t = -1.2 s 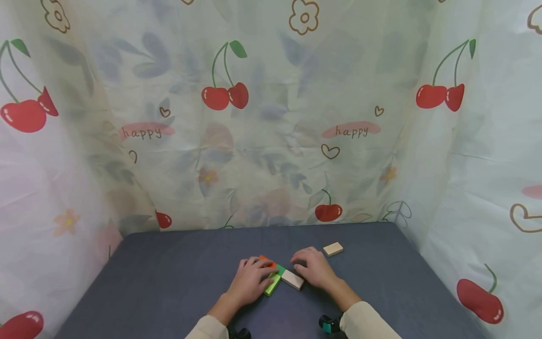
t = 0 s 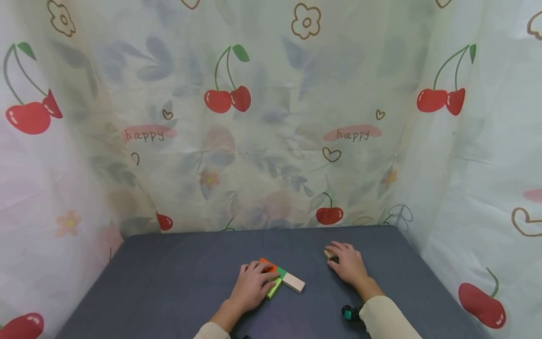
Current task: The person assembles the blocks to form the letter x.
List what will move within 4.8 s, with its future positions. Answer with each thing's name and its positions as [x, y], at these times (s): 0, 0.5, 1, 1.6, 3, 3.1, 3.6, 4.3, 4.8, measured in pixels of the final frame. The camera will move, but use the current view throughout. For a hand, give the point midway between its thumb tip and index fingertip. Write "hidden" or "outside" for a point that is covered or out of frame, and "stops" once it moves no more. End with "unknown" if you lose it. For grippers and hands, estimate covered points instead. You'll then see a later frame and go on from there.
plain wooden block: [332, 252] [331, 254] [328, 256] [320, 251] [296, 265] [295, 265] [291, 265] [287, 264] [287, 264]
right hand: [325, 251] [326, 252] [324, 254] [315, 249] [293, 263] [292, 263] [289, 262] [287, 259] [285, 259]

